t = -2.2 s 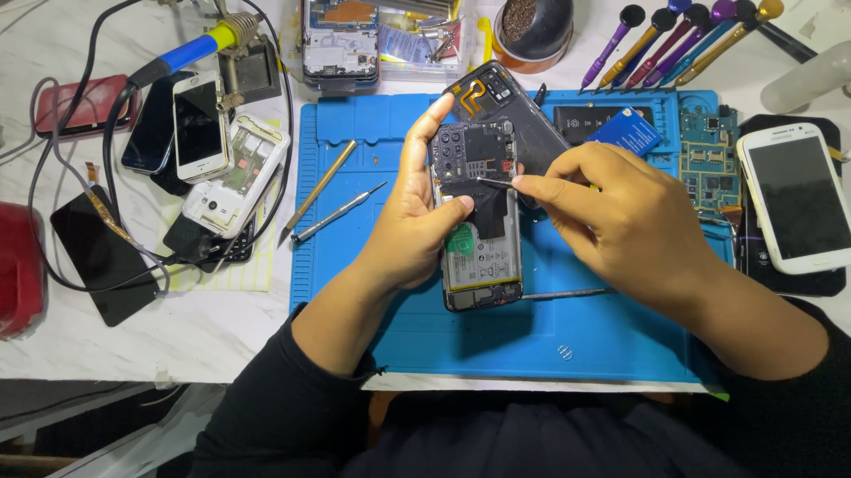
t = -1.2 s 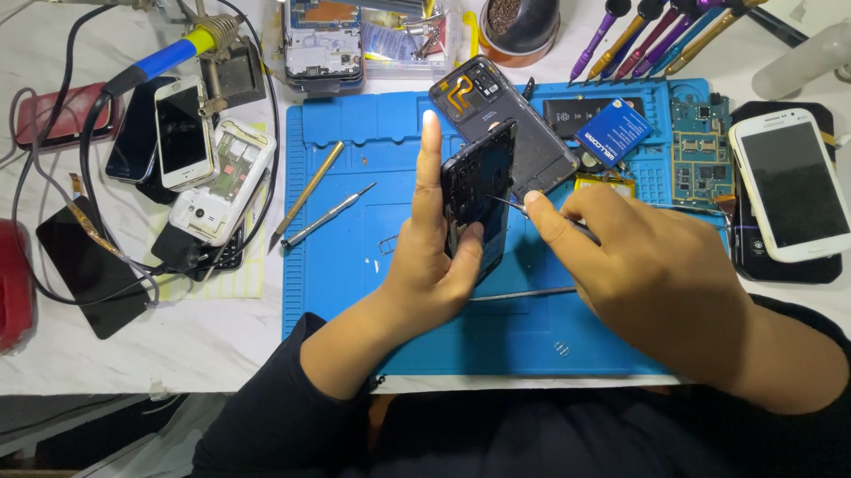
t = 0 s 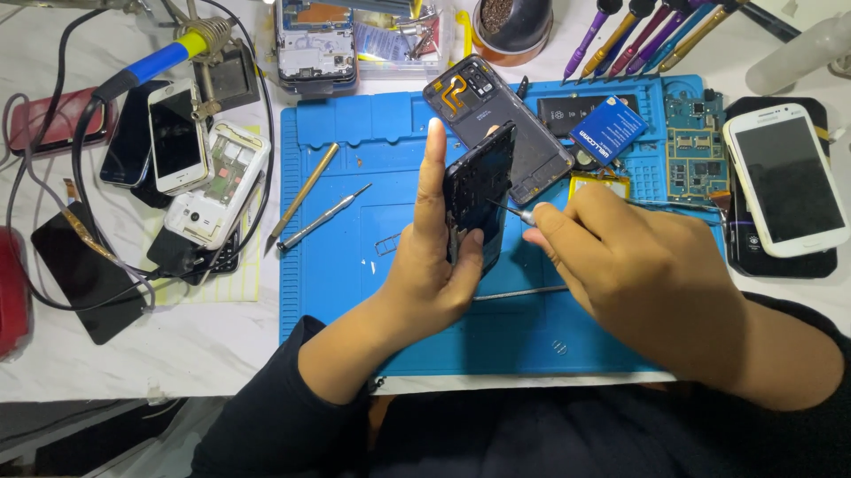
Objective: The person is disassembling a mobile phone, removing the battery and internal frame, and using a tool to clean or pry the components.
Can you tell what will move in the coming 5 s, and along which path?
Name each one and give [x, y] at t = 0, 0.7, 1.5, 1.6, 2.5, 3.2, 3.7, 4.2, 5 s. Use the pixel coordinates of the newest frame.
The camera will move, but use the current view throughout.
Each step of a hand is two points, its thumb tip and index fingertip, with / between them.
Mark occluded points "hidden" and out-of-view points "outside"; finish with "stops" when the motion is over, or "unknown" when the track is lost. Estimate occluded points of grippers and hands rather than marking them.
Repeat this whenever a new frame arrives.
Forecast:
opened smartphone with exposed battery: [481, 202] [481, 205] [486, 205] [485, 206] [379, 154] [399, 166] [447, 203] [479, 233] [480, 234]
silver precision screwdriver: [527, 216] [527, 216] [529, 214] [528, 215] [505, 202] [506, 205] [507, 201] [484, 207] [480, 208]
left hand: [480, 232]/[431, 139] [479, 235]/[437, 146] [477, 232]/[451, 137] [478, 232]/[454, 139] [375, 155]/[317, 80] [402, 165]/[347, 79] [448, 196]/[409, 101] [479, 227]/[458, 128] [479, 228]/[461, 128]
right hand: [533, 223]/[558, 234] [534, 235]/[543, 219] [538, 226]/[545, 225] [537, 226]/[551, 230] [547, 217]/[535, 215] [545, 214]/[535, 212] [548, 217]/[518, 196] [526, 211]/[495, 204] [523, 215]/[493, 208]

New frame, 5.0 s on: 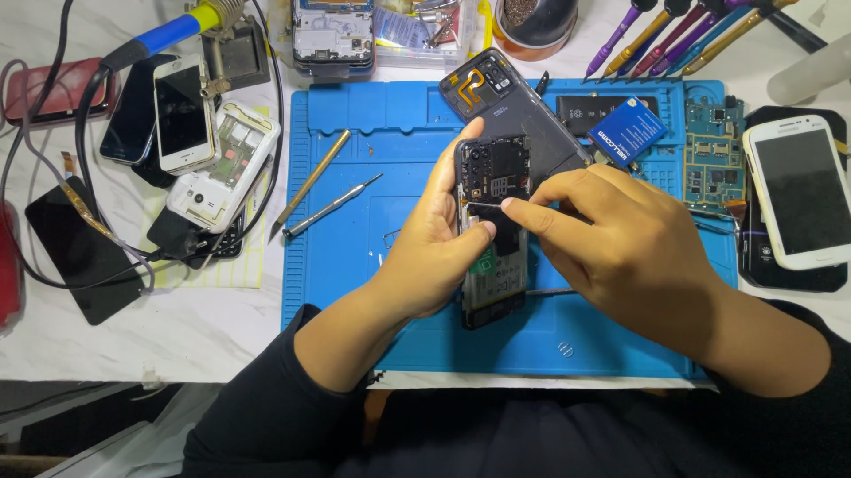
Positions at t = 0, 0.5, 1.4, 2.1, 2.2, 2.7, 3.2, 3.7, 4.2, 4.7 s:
opened smartphone with exposed battery: [495, 232] [495, 234] [492, 230] [494, 229] [495, 229] [504, 237] [508, 238] [508, 241] [513, 246] [518, 246]
silver precision screwdriver: [499, 206] [500, 206] [544, 218] [551, 220] [552, 219] [546, 227] [545, 238] stops
left hand: [494, 226]/[482, 123] [493, 228]/[481, 124] [497, 225]/[479, 122] [502, 233]/[468, 122] [503, 233]/[469, 122] [496, 243]/[491, 138] [501, 254]/[502, 140] [500, 258]/[507, 143] [502, 263]/[523, 153] [507, 262]/[529, 156]
right hand: [542, 215]/[512, 206] [543, 217]/[510, 206] [553, 213]/[519, 220] [555, 222]/[533, 227] [555, 219]/[535, 228] [563, 227]/[539, 232] [578, 240]/[562, 244] [550, 260]/[561, 240] [543, 260]/[589, 266] [568, 241]/[591, 265]

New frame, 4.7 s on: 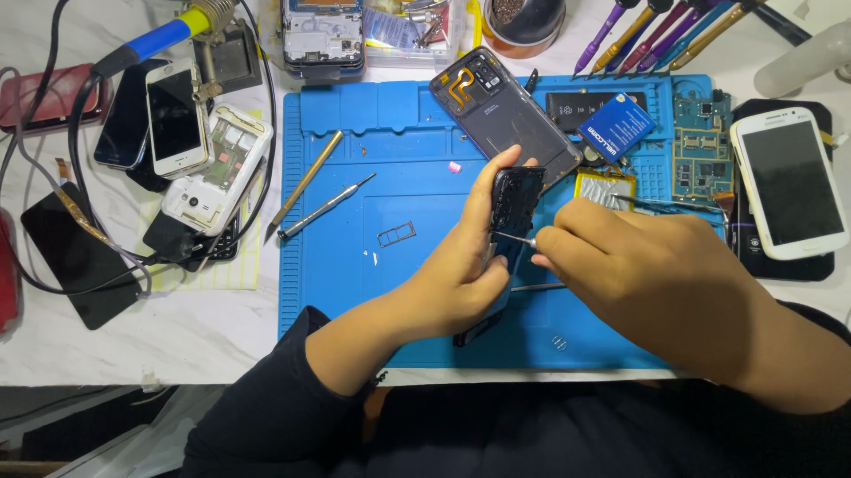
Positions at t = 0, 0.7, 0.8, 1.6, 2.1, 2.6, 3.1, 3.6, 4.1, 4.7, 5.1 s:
opened smartphone with exposed battery: [508, 244] [508, 246] [508, 248] [506, 250] [508, 250] [503, 248] [482, 222] [478, 218] [454, 206] [420, 176] [415, 172]
silver precision screwdriver: [532, 242] [526, 238] [527, 238] [521, 239] [516, 231] [520, 229] [560, 179] hidden hidden [500, 283] [500, 283]
left hand: [498, 260]/[517, 156] [498, 264]/[517, 159] [497, 263]/[517, 158] [501, 259]/[517, 157] [502, 261]/[520, 154] [493, 254]/[509, 149] [479, 227]/[470, 107] [472, 221]/[455, 99] [425, 190]/[427, 92] [382, 152]/[394, 97] [383, 153]/[380, 91]
right hand: [557, 238]/[579, 261] [595, 224]/[577, 260] [594, 227]/[588, 275] [541, 244]/[574, 276] [553, 250]/[566, 266] [535, 240]/[564, 259] [571, 196]/[590, 197] [525, 222]/[542, 202] [481, 253]/[493, 249] [554, 159]/[548, 147] [554, 147]/[558, 113]

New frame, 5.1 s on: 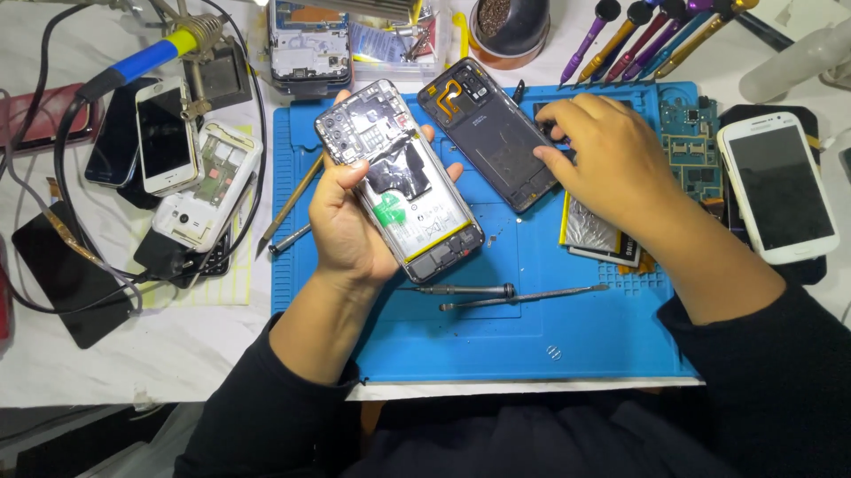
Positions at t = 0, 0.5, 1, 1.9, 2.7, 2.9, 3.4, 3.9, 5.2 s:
opened smartphone with exposed battery: [399, 182] [412, 200] [438, 215] hidden [479, 248] [484, 248] [488, 248] [494, 248] [500, 241]
purple phone back cover with gray inner side: [492, 135] [502, 131] [467, 161] [442, 227] [459, 224] [472, 226] [469, 218] [483, 222] [481, 227]
left hand: [365, 165]/[362, 102] [388, 171]/[388, 128] [377, 161]/[398, 132] [436, 174]/[412, 140] [462, 254]/[473, 141] [460, 254]/[482, 147] [467, 235]/[473, 146] [485, 235]/[482, 151] [497, 242]/[493, 169]
right hand: [539, 152]/[542, 118] [534, 148]/[564, 81] [508, 218]/[497, 201] [489, 219]/[482, 196] [504, 189]/[485, 182] [506, 185]/[497, 181] [492, 193]/[492, 187] [498, 190]/[492, 184] [519, 198]/[511, 199]

